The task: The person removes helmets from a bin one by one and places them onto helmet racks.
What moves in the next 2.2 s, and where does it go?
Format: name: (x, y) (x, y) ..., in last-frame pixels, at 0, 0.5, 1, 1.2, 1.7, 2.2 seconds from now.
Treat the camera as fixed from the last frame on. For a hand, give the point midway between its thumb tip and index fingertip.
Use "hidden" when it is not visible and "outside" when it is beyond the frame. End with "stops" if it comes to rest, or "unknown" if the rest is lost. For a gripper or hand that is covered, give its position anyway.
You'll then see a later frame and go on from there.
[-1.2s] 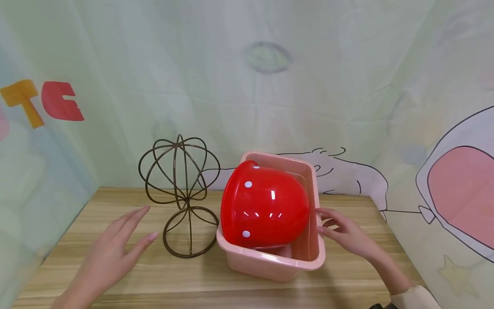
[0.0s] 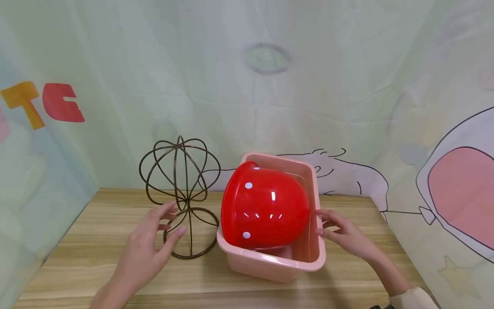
left hand: (174, 213) (186, 213) (209, 212) (216, 212) (224, 211) (226, 208)

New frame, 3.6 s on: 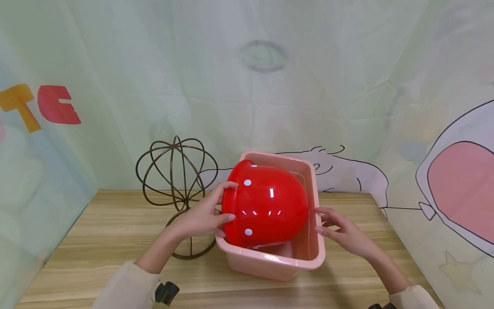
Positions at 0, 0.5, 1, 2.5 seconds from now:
left hand: (228, 201) (229, 202) (229, 198) (225, 191)

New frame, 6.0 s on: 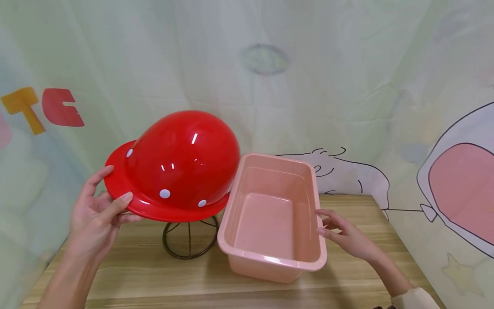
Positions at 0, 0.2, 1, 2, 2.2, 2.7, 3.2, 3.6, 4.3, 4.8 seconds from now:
left hand: (114, 180) (114, 180) (115, 184) (116, 192) (117, 192) (117, 196) (116, 197) (119, 202) (113, 201) (110, 199)

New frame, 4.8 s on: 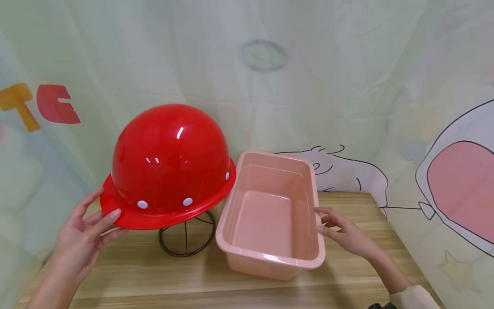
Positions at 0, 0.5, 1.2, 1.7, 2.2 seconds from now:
left hand: (104, 198) (103, 198) (112, 203) (116, 206) (101, 205)

